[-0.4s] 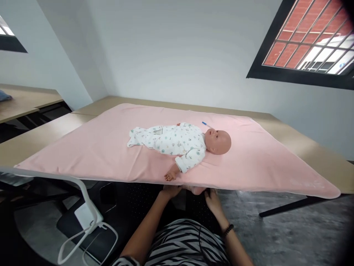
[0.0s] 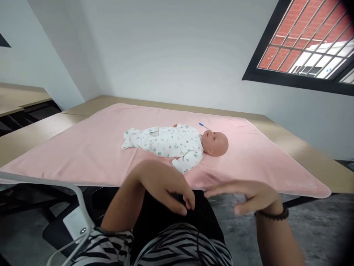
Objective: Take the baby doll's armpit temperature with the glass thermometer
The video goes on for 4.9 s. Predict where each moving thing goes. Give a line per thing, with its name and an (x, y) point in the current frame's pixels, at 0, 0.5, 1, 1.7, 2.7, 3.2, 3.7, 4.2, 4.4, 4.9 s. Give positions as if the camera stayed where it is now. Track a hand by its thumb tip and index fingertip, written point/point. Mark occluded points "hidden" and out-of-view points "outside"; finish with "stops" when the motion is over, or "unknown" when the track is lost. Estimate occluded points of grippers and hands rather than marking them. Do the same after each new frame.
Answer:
left hand: (187, 214)/(198, 218) (190, 133)/(193, 134) (191, 136)/(193, 137) (191, 136)/(193, 137) (190, 137)/(192, 139) (189, 139)/(192, 139) (187, 138)/(191, 138) (186, 132)/(186, 134) (182, 132)/(181, 134) (181, 133)/(180, 137)
right hand: (235, 212)/(210, 194) (205, 127)/(203, 128) (196, 137)/(197, 140) (196, 138)/(197, 140) (195, 136)/(197, 138) (195, 135)/(196, 135) (195, 136)/(196, 135) (198, 131)/(196, 134) (192, 135)/(189, 132) (183, 152)/(180, 144)

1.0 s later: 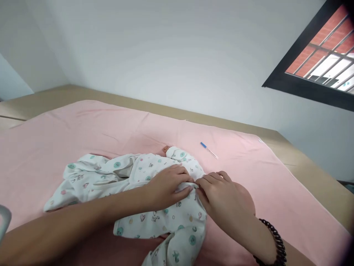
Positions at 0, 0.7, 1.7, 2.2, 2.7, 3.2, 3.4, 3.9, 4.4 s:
left hand: (191, 188)/(195, 186) (191, 188)/(195, 186) (188, 190)/(192, 191) (186, 192)/(192, 191) (183, 191)/(190, 191) (183, 181)/(182, 182) (175, 181)/(172, 185) (172, 185)/(171, 189) (172, 186)/(173, 188)
right hand: (200, 187)/(201, 194) (198, 188)/(201, 194) (198, 187)/(201, 193) (198, 185)/(200, 188) (198, 186)/(200, 188) (204, 180)/(201, 182) (194, 197)/(188, 188) (173, 223)/(170, 205) (174, 223)/(170, 201)

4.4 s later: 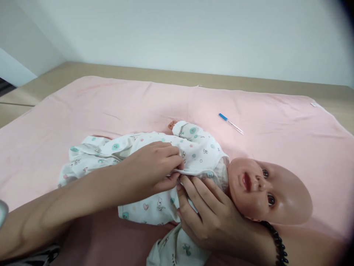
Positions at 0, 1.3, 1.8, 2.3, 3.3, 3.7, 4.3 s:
left hand: (178, 172)/(180, 174) (164, 175)/(166, 173) (154, 169)/(156, 175) unknown
right hand: (183, 213)/(177, 189) (180, 216)/(177, 185) (174, 241)/(165, 211) (177, 236)/(165, 212) (178, 233)/(166, 210) (177, 231)/(165, 210) (176, 228)/(165, 206)

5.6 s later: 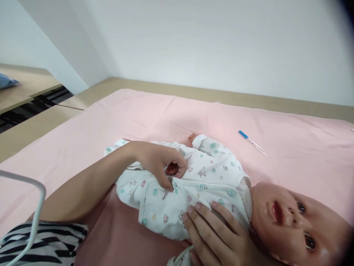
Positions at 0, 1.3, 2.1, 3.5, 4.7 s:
right hand: (195, 246)/(184, 220) (269, 152)/(272, 152) (256, 154)/(269, 158) unknown

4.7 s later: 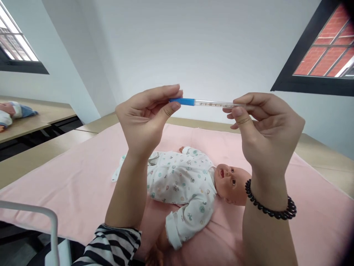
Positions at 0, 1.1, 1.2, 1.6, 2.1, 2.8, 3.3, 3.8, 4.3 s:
glass thermometer with blue cap: (206, 103) (204, 113) (204, 116) (200, 115) (202, 114) (207, 113) (205, 113) (207, 111) (198, 121)
left hand: (181, 103)/(179, 89) (188, 116)/(192, 118) (188, 118)/(192, 120) (187, 118)/(190, 117) (183, 119)/(187, 116) (177, 116)/(180, 119) (176, 119)/(179, 115) (179, 123)/(185, 111) (182, 125)/(183, 118)
right hand: (237, 108)/(236, 102) (224, 116)/(227, 110) (224, 117)/(228, 111) (220, 119)/(223, 114) (224, 117)/(230, 109) (234, 114)/(242, 106) (235, 115)/(240, 105) (232, 113)/(239, 104) (220, 124)/(223, 118)

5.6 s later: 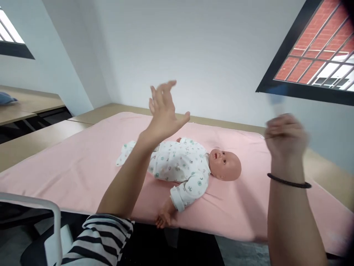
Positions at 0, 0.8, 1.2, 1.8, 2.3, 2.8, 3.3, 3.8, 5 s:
glass thermometer with blue cap: (279, 109) outside (336, 143) (213, 143) (272, 138) (324, 155) (233, 146) (221, 155) hidden
left hand: (188, 117)/(178, 87) (178, 139)/(180, 143) (179, 139)/(180, 143) (179, 139)/(180, 144) (180, 139)/(180, 145) (180, 140)/(180, 145) (180, 140)/(180, 144) (180, 140)/(180, 144) (199, 157)/(200, 157)
right hand: (272, 123)/(274, 123) (257, 142)/(257, 139) (260, 154)/(270, 149) (237, 150)/(247, 148) (243, 152)/(249, 151) (255, 155)/(257, 156) (248, 159)/(249, 157) (251, 165)/(252, 162) (231, 159)/(233, 158)

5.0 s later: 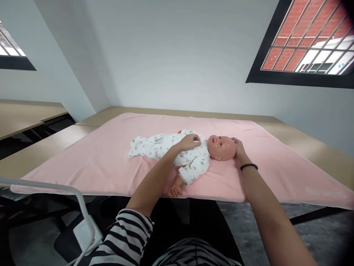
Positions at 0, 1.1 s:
right hand: (227, 143)/(228, 143) (202, 143)/(199, 143)

